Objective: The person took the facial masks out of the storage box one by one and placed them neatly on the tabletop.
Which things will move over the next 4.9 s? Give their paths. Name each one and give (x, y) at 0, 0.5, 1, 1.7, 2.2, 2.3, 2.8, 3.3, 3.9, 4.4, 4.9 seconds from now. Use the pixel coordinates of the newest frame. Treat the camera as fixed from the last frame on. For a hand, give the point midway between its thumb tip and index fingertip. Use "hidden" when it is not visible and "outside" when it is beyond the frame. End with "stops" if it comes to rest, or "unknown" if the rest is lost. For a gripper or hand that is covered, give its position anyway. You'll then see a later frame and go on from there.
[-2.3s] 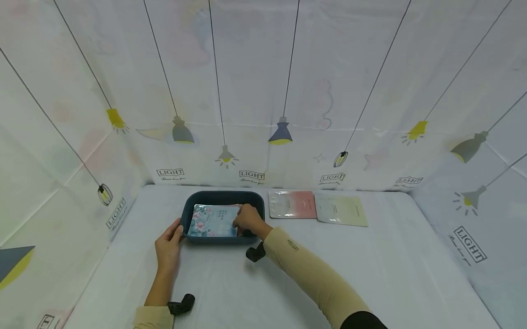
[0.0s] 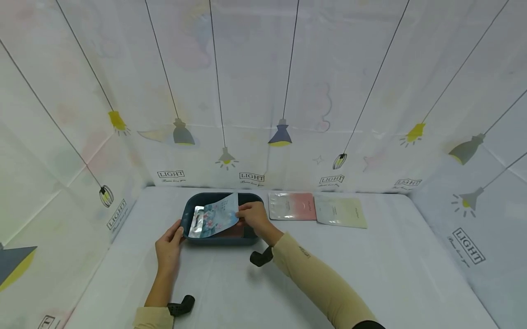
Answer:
blue floral facial mask packet: (219, 217) (225, 215) (229, 213) (239, 208) (250, 206) (254, 207) (272, 209) (284, 216) (289, 233) stops
right hand: (243, 212) (247, 210) (253, 205) (264, 201) (277, 201) (281, 201) (300, 205) (319, 212) (322, 228) (323, 240) (324, 244)

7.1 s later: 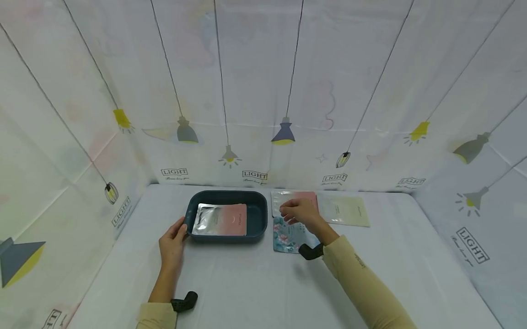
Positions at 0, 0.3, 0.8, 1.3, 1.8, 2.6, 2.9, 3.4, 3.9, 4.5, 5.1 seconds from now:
pink and silver facial mask packet: (221, 220) (221, 220) (221, 220) (221, 220) (219, 219) (218, 219) (217, 218) (217, 218) (216, 217) (228, 210) (251, 202)
right hand: (286, 208) (277, 203) (258, 202) (245, 211) (242, 220) (244, 220) (245, 216) (244, 219) (244, 214) (256, 204) (281, 198)

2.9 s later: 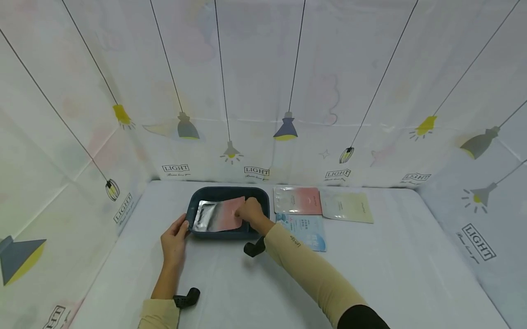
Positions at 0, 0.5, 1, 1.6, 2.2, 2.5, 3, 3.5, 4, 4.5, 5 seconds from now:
pink and silver facial mask packet: (219, 215) (219, 215) (218, 214) (230, 207) (253, 199) (270, 197) (297, 201) (320, 211) (341, 220) (352, 230) (354, 236)
right hand: (247, 212) (246, 216) (246, 211) (258, 201) (283, 194) (299, 193) (328, 198) (351, 207) (371, 218) (383, 228) (383, 234)

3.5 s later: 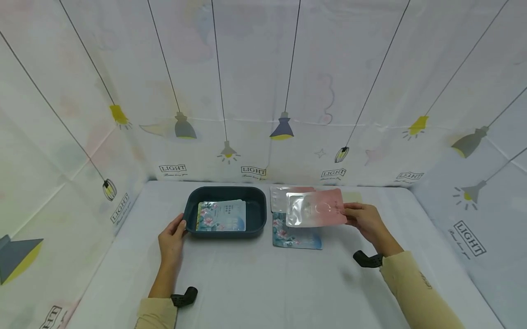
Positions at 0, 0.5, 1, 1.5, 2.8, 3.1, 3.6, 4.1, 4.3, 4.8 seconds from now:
pink and silver facial mask packet: (315, 208) (336, 218) (346, 227) (348, 233) stops
right hand: (346, 205) (366, 216) (377, 226) (378, 232) (353, 216) (335, 206) (303, 191) (264, 196) (255, 202) (249, 214)

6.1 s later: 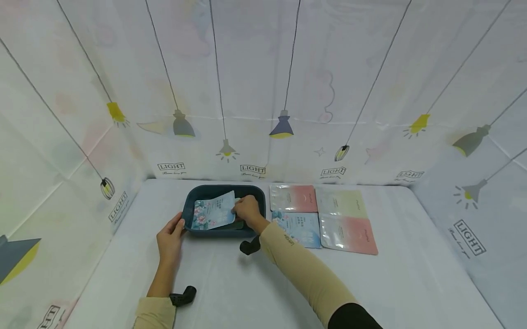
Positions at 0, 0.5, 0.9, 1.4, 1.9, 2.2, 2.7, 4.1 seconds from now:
blue floral facial mask packet: (214, 211) (220, 208) (224, 205) (228, 203) (234, 202) (240, 200) (257, 202) (298, 231)
right hand: (240, 208) (244, 203) (249, 200) (254, 198) (261, 196) (267, 196) (285, 199) (326, 227)

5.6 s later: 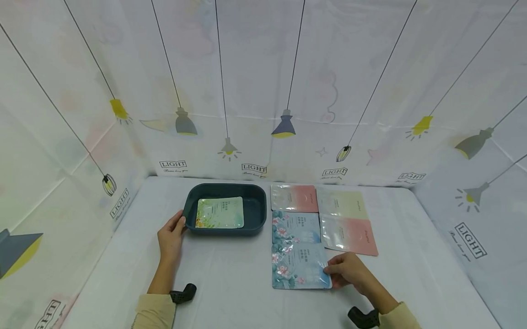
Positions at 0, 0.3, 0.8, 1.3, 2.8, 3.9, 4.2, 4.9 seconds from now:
blue floral facial mask packet: (301, 266) (300, 268) (293, 274) stops
right hand: (329, 268) (331, 272) (329, 260) (321, 237) (265, 199) (243, 213) (242, 212) (239, 209)

